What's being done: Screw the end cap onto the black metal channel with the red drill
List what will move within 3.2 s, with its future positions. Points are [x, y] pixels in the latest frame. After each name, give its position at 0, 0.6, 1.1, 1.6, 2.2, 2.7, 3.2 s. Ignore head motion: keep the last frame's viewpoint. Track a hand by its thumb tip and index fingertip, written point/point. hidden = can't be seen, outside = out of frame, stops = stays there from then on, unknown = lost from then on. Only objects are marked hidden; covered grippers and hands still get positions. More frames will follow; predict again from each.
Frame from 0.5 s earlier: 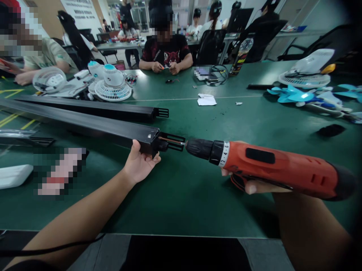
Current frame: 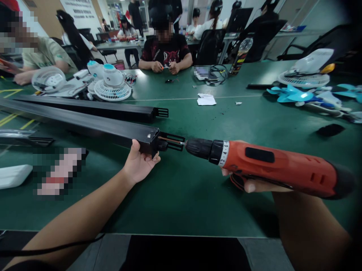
left hand: [133, 135]/[152, 143] [133, 133]/[150, 143] [133, 135]/[151, 144] [131, 132]/[150, 147] [134, 131]/[150, 145] [133, 130]/[151, 143] [133, 133]/[144, 153]

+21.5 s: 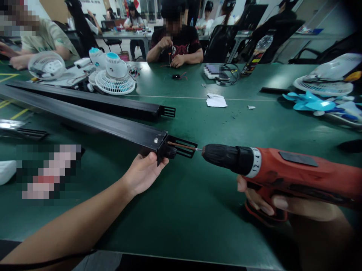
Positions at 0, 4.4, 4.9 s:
left hand: [155, 151]/[162, 137] [156, 155]/[163, 152] [154, 155]/[163, 152]

